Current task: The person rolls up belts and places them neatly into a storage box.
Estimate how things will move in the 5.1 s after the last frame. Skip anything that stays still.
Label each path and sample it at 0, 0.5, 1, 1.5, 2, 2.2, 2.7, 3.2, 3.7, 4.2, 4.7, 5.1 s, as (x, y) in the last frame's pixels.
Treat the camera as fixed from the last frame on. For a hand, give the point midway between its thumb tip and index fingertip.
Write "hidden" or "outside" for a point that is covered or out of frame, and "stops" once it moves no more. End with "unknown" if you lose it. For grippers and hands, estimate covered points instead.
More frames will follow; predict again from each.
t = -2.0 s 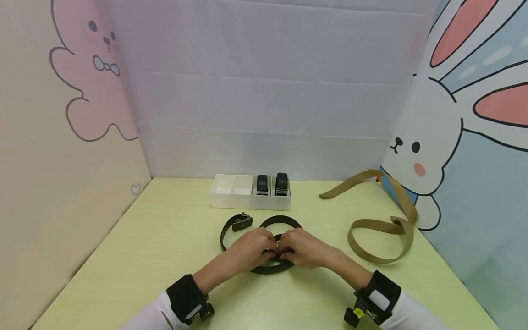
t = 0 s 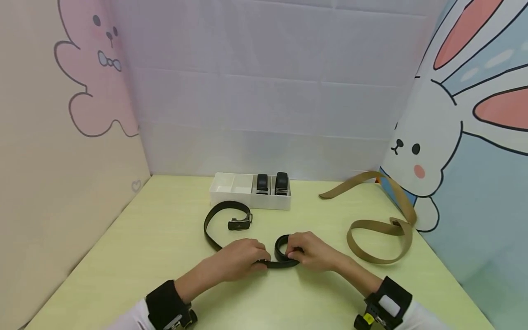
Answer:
black belt: (269, 258) (274, 256) (272, 258) (262, 261) (268, 259) (267, 259) (271, 244) (273, 244) (268, 240) (262, 234) (265, 235) (266, 236)
left hand: (265, 268) (266, 267) (264, 263) (246, 227) (286, 230) (280, 230) (270, 269) (269, 268) (260, 260) (250, 252) (253, 249) (253, 249)
right hand: (289, 257) (283, 263) (280, 270) (281, 270) (279, 270) (279, 271) (276, 267) (284, 239) (300, 238) (305, 260) (282, 270) (299, 263)

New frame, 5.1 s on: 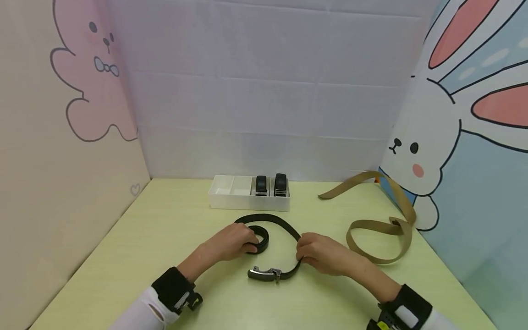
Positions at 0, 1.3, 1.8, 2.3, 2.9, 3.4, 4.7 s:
black belt: (266, 238) (268, 252) (265, 239) (271, 248) (275, 249) (275, 250) (272, 259)
left hand: (253, 251) (269, 256) (272, 283) (230, 269) (216, 250) (231, 250) (240, 242)
right hand: (299, 264) (275, 252) (274, 252) (284, 252) (290, 251) (288, 251) (284, 269)

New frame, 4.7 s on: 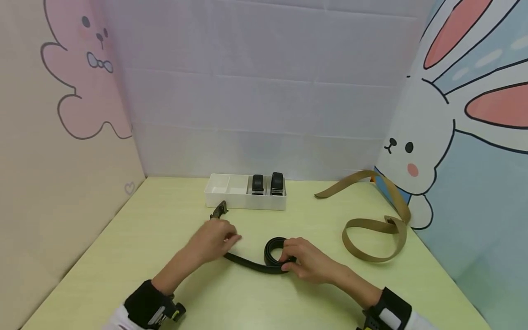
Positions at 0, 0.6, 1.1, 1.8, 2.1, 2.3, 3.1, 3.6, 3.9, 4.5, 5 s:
black belt: (269, 258) (267, 258) (259, 256) (258, 254) (256, 252) (256, 252) (263, 249) (265, 251) (266, 246) (269, 249) (263, 253)
left hand: (237, 241) (210, 236) (253, 222) (240, 236) (251, 230) (256, 231) (257, 272) (256, 270) (254, 264) (253, 259) (254, 259)
right hand: (280, 268) (280, 269) (270, 271) (266, 270) (261, 268) (262, 269) (266, 262) (270, 224) (282, 228) (291, 249) (275, 257)

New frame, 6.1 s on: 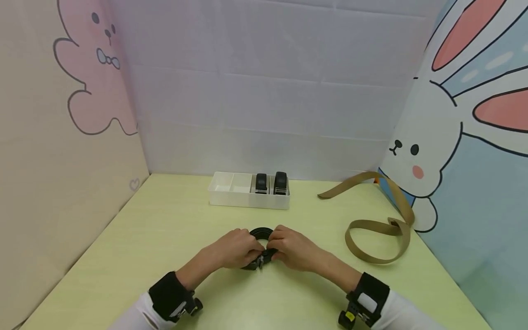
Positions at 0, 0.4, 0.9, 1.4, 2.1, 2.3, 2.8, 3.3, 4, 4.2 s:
black belt: (263, 249) (264, 249) (263, 248) (264, 243) (271, 252) (269, 236) (263, 205) (259, 201) (245, 170) hidden
left hand: (257, 257) (263, 258) (264, 257) (265, 258) (268, 268) (265, 250) (263, 216) (255, 206) (241, 176) unknown
right hand: (270, 255) (269, 255) (266, 256) (270, 250) (278, 248) (278, 222) (268, 216) (263, 206) (248, 171) unknown

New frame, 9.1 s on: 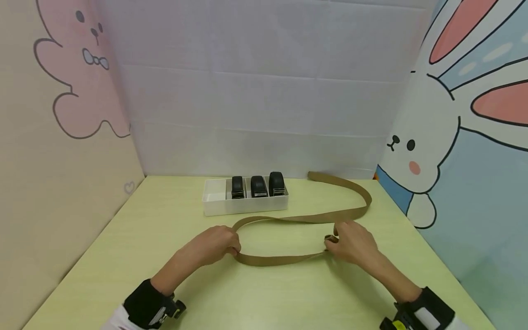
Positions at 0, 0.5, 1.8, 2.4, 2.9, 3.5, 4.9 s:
tan canvas belt: (297, 219) (282, 217) (266, 215) (274, 233) (274, 227) (264, 210) (260, 221)
left hand: (234, 256) (213, 243) (242, 274) (270, 236) (278, 235) (261, 218) (259, 242)
right hand: (331, 241) (312, 244) (329, 213) (314, 212) (303, 215) (333, 199) (333, 229)

